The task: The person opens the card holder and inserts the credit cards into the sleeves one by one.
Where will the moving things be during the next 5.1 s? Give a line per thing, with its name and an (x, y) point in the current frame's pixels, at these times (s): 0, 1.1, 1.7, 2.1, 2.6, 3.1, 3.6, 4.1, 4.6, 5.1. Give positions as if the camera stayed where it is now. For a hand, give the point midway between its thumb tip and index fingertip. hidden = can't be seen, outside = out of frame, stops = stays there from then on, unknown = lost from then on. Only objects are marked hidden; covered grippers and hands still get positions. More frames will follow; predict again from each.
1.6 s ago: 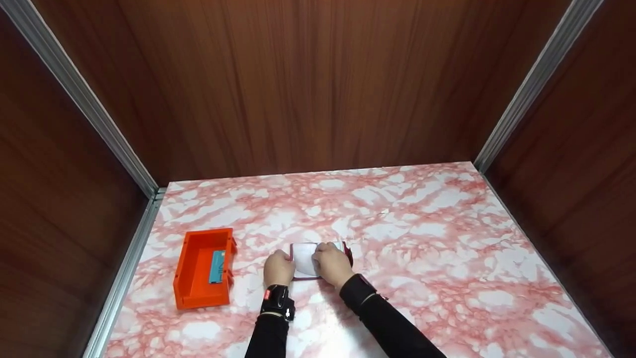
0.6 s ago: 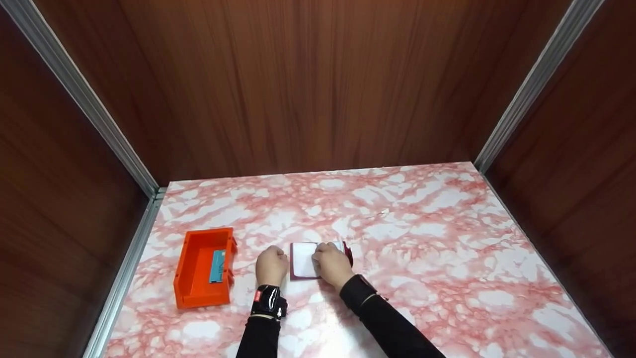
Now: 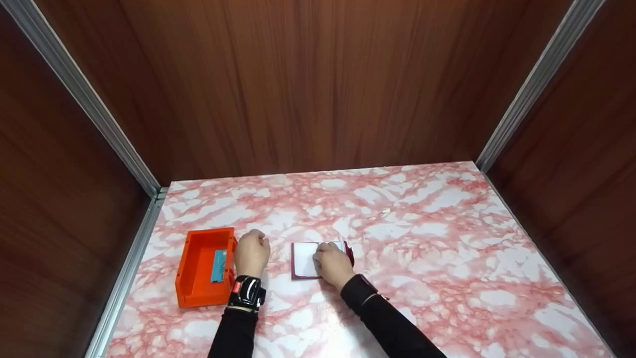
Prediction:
teal VIP credit card: (219, 266) (219, 266) (219, 266) (219, 266) (221, 262) (221, 261) (219, 260) (218, 258) (213, 247) (209, 239)
left hand: (270, 235) (219, 246) (221, 260) (221, 263) (223, 265) (222, 264) (217, 261) (214, 258) (209, 246) (204, 238)

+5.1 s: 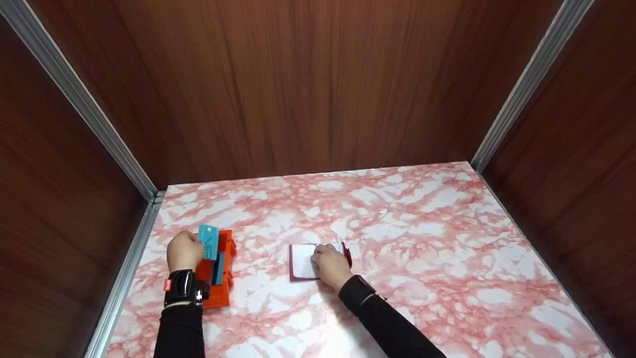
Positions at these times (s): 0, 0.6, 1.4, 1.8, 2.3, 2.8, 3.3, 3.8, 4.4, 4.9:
teal VIP credit card: (208, 242) (234, 231) (277, 234) (290, 233) (302, 234) (317, 235) (323, 236) (326, 237) stops
left hand: (202, 240) (228, 227) (273, 229) (285, 229) (298, 230) (313, 231) (320, 235) (323, 236) (321, 234) (308, 235)
right hand: (322, 260) (322, 261) (321, 260) (323, 256) (337, 228) (336, 226) (336, 228) (339, 228) stops

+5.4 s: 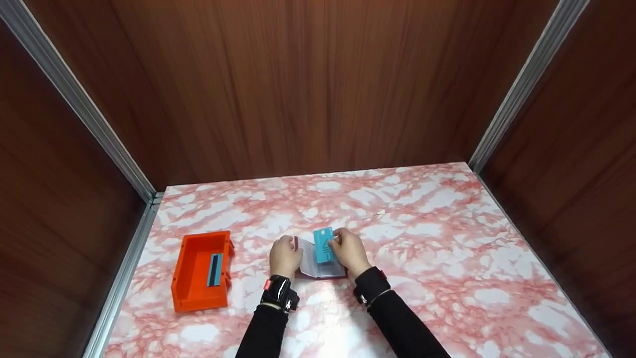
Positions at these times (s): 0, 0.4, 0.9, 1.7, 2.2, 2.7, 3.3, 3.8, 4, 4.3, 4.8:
teal VIP credit card: (324, 246) (323, 249) (321, 253) (322, 259) (320, 259) (318, 259) (316, 259) (314, 260) (313, 260) (309, 261) (304, 261)
left hand: (301, 241) (299, 244) (296, 248) stops
right hand: (336, 235) (335, 239) (334, 241) (333, 247) (332, 250) (330, 249) (329, 249) (328, 252) (327, 253) (325, 254) (318, 252)

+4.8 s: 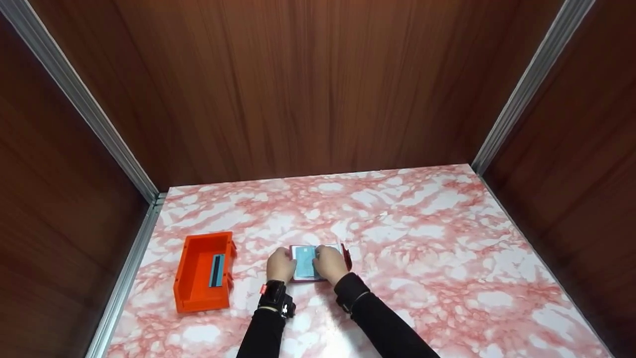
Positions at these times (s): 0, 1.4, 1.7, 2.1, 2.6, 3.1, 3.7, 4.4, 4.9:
right hand: (321, 254) (319, 252) (320, 250) (325, 245) (335, 242) (337, 245) (337, 247) (334, 252) (326, 253)

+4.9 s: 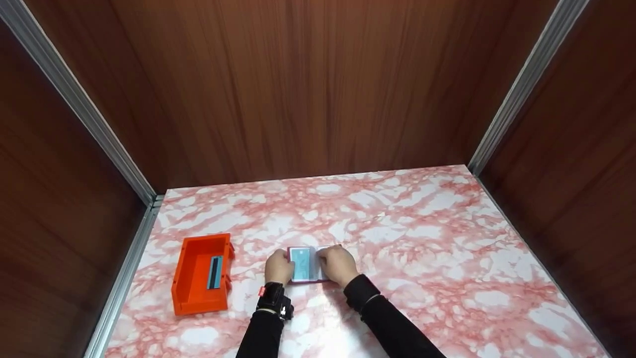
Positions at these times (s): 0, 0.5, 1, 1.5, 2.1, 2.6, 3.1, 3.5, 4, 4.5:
left hand: (295, 257) (295, 257) (295, 256) (294, 254) (305, 268) (302, 270) (300, 270) stops

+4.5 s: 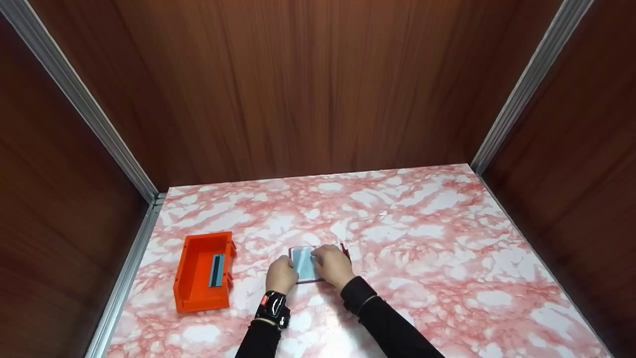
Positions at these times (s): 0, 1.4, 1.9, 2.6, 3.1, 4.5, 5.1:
left hand: (298, 267) (294, 262) (271, 244) (233, 237) (217, 244) (219, 267) (221, 266)

